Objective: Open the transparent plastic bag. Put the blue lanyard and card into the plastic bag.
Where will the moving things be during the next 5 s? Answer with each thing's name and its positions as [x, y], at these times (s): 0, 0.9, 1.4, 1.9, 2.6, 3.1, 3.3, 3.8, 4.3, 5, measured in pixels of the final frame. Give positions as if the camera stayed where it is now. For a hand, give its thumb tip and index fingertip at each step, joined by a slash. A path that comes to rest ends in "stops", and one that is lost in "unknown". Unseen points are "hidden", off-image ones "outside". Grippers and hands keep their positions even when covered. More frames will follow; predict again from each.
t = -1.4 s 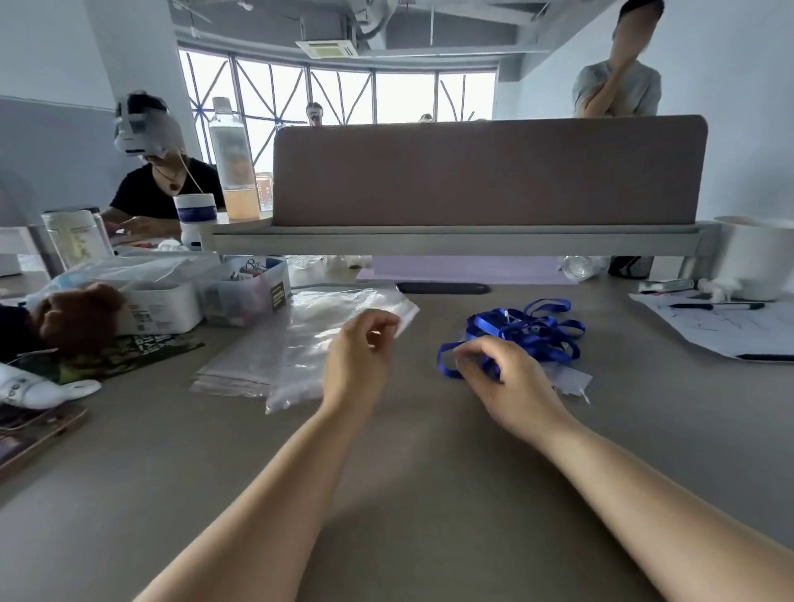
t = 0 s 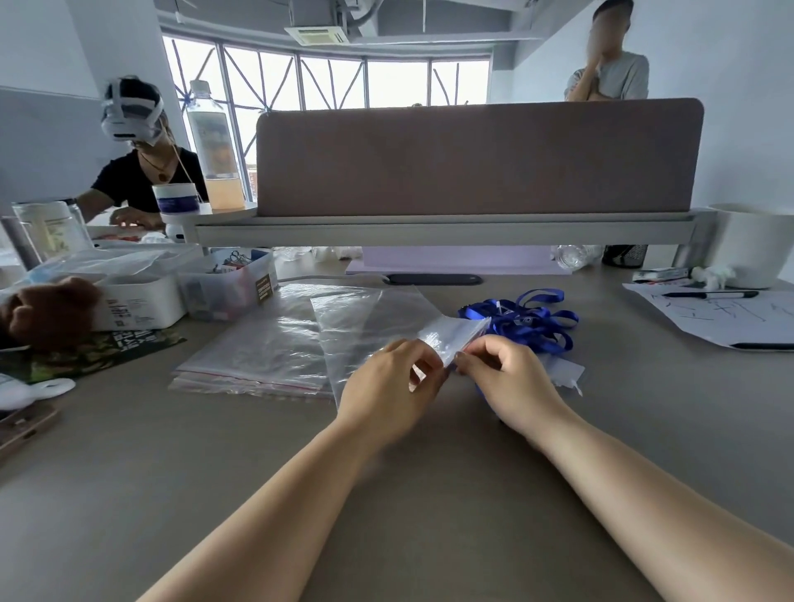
transparent zip plastic bag: [387, 335] [399, 343] [415, 342] [403, 331] [415, 335] [399, 320] [382, 310] [430, 318] [471, 326] [471, 326]
blue lanyard with card holder: [524, 335] [524, 335] [524, 335] [524, 335] [524, 335] [524, 335] [524, 335] [530, 350] [579, 360] [558, 371]
left hand: [448, 366]/[439, 371] [386, 327]/[385, 331] [421, 361]/[419, 369] [344, 326]/[352, 335] [374, 325]/[362, 331] [345, 325]/[354, 334] [318, 304]/[329, 307] [386, 346]/[368, 295] [518, 398]/[511, 378] [495, 363]/[492, 363]
right hand: [457, 353]/[456, 362] [468, 355]/[474, 370] [460, 345]/[476, 369] [487, 354]/[494, 371] [473, 350]/[477, 361] [485, 345]/[492, 359] [484, 328]/[481, 344] [478, 404]/[505, 400] [565, 345]/[561, 345] [499, 376]/[516, 396]

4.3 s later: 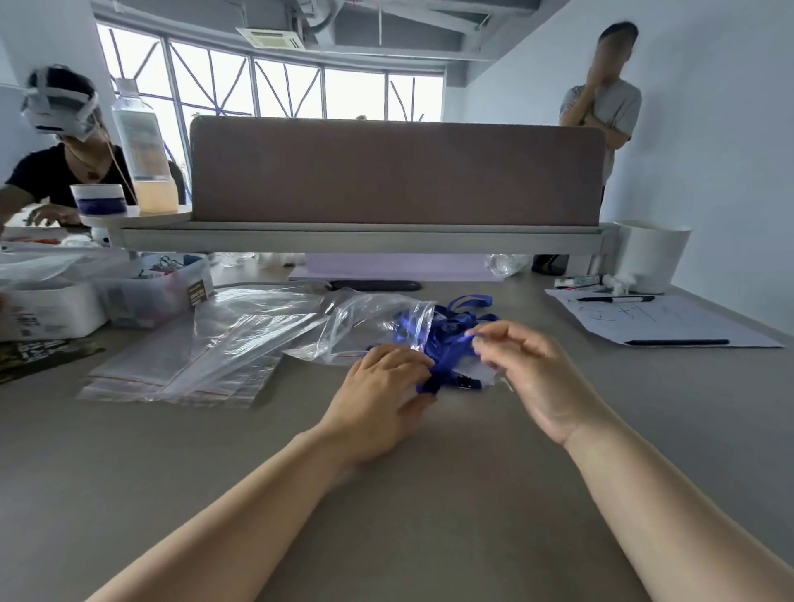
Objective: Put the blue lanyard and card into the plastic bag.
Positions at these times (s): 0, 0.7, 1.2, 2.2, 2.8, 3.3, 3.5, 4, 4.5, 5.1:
blue lanyard with card holder: [457, 354] [439, 364] [476, 343] [514, 360] [503, 361] [533, 330] [517, 324] [447, 328] [461, 351] [457, 356]
left hand: [434, 394]/[431, 377] [412, 362]/[411, 362] [400, 369]/[401, 370] [465, 384]/[467, 353] [445, 385]/[441, 365] [432, 368]/[422, 346] [423, 334]/[425, 345] [381, 333]/[368, 325] [410, 353]/[426, 324] [428, 340]/[421, 341]
right hand: [472, 344]/[467, 344] [414, 374]/[427, 391] [545, 283]/[533, 300] [502, 345]/[518, 338] [468, 387]/[508, 377] [559, 306]/[545, 300] [538, 302]/[530, 295] [493, 308]/[481, 309] [471, 331]/[456, 319] [461, 342]/[457, 333]

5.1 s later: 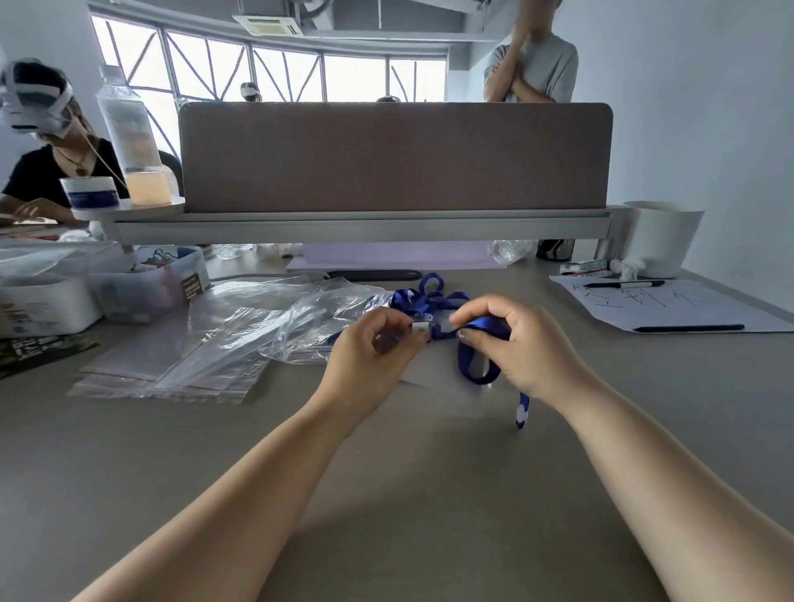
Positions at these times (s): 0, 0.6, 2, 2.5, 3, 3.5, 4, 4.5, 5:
transparent zip plastic bag: [326, 319] [326, 319] [326, 319] [326, 319] [326, 319] [319, 322] [324, 320] [317, 307] [344, 328]
blue lanyard with card holder: [447, 348] [432, 331] [389, 312] [420, 350] [423, 355] [407, 347] [393, 349] [388, 349] [392, 337]
left hand: [423, 331]/[417, 332] [392, 305]/[386, 310] [345, 298]/[342, 302] [409, 325]/[400, 332] [411, 335]/[406, 327] [350, 319]/[347, 303] [309, 327]/[326, 313] [289, 314]/[302, 272] [352, 344]/[383, 307]
right hand: [459, 332]/[454, 322] [476, 332]/[466, 330] [425, 363]/[429, 376] [422, 360]/[436, 343] [425, 358]/[417, 314] [427, 349]/[419, 328] [392, 337]/[388, 323] [393, 332]/[392, 320] [406, 319]/[410, 303]

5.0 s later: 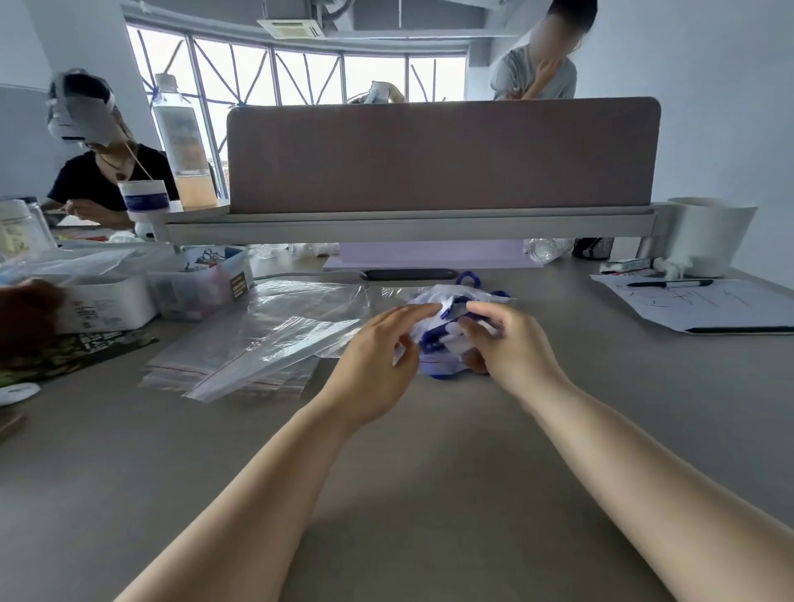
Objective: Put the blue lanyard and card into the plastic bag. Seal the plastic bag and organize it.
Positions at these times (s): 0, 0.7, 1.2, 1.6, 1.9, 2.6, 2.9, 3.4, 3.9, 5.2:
transparent zip plastic bag: [422, 325] [429, 323] [423, 327] [438, 265] [460, 201] [525, 240] [504, 237] [502, 242] [515, 244] [488, 249]
blue lanyard with card holder: [447, 335] [434, 334] [428, 339] [422, 286] [426, 282] [481, 333] [460, 328] [457, 329] [501, 334] [482, 348]
left hand: [409, 342]/[440, 305] [379, 315]/[398, 303] [362, 353]/[380, 327] [375, 239]/[373, 232] [393, 135]/[388, 146] [437, 222]/[439, 216] [441, 154]/[438, 154] [410, 110]/[432, 119] [411, 108]/[422, 114] [391, 100]/[388, 119]
right hand: [459, 317]/[461, 302] [499, 335]/[466, 320] [489, 319]/[478, 315] [527, 212]/[508, 216] [562, 102]/[549, 104] [578, 79]/[559, 73] [601, 84]/[587, 75] [570, 111]/[566, 114] [590, 109]/[586, 125] [562, 115]/[557, 118]

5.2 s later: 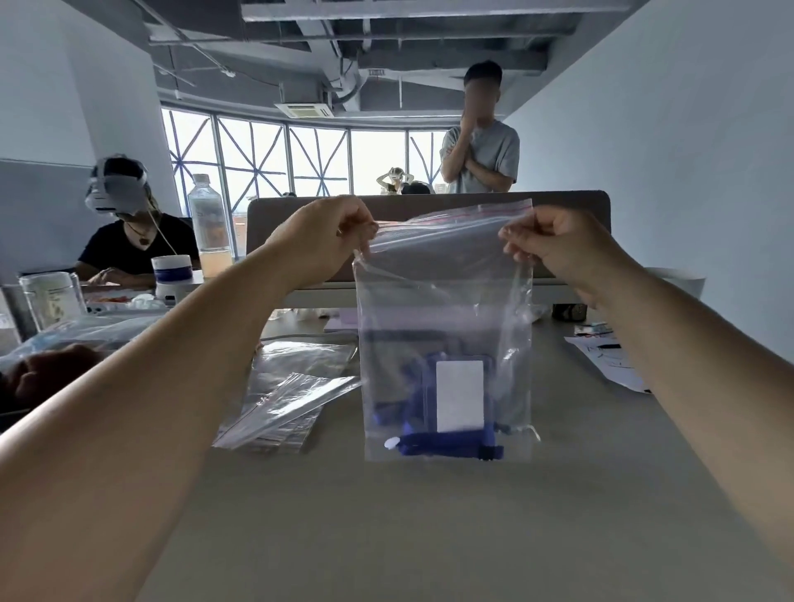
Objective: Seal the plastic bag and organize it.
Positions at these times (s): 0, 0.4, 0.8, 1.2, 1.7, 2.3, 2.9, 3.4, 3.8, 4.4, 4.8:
transparent zip plastic bag: [447, 333] [452, 338] [438, 245] [458, 392] [454, 430] [463, 441] [459, 449] [460, 445] [454, 435] stops
blue lanyard with card holder: [457, 407] [464, 410] [440, 309] [453, 374] [454, 388] stops
left hand: [376, 224]/[374, 236] [392, 232]/[393, 228] [380, 165]/[389, 149] [390, 412]/[402, 404] [422, 489]/[430, 463] [444, 406]/[441, 371] [437, 386]/[430, 359] [437, 376]/[432, 349] [436, 400]/[440, 383] [436, 442]/[440, 417] [440, 521]/[443, 466]
right hand: [502, 232]/[499, 234] [506, 235]/[502, 235] [508, 183]/[507, 187] [529, 407]/[522, 402] [495, 480]/[481, 451] [462, 402]/[466, 367] [450, 386]/[454, 358] [462, 375]/[454, 352] [471, 404]/[457, 381] [477, 447]/[466, 416] [473, 507]/[457, 454]

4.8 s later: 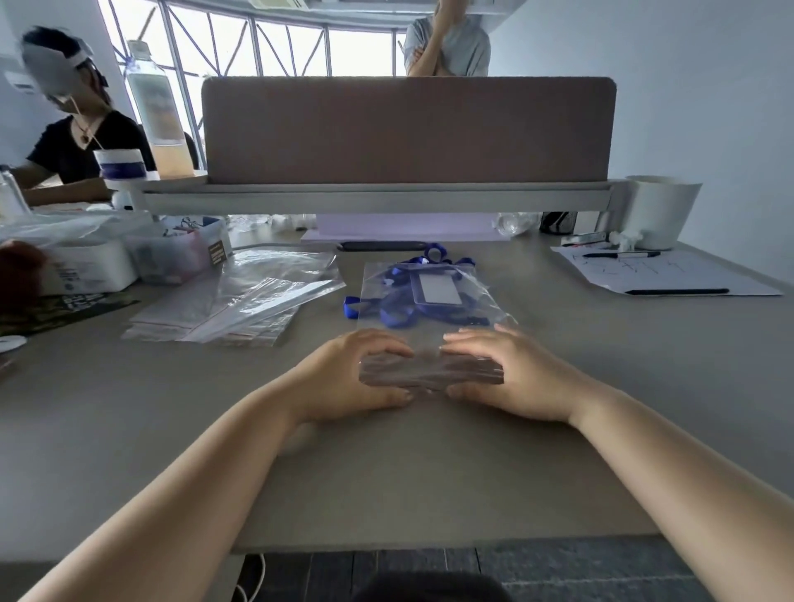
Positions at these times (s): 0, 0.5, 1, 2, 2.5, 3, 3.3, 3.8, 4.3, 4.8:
transparent zip plastic bag: [432, 325] [432, 311] [435, 311] [445, 311] stops
left hand: [415, 398]/[420, 353] [401, 347]/[393, 344] [393, 341]/[395, 337] [402, 343]/[406, 341] [390, 329]/[399, 332] [390, 325]/[394, 327] [384, 320]/[388, 323] [391, 331]/[393, 332] stops
right hand: [448, 385]/[435, 343] [438, 343]/[439, 337] [431, 332]/[428, 336] [411, 327]/[413, 330] [412, 342]/[417, 330] [428, 331]/[429, 333] [424, 334]/[429, 333] [419, 338]/[422, 335] [409, 337]/[414, 337] [409, 339]/[411, 340]

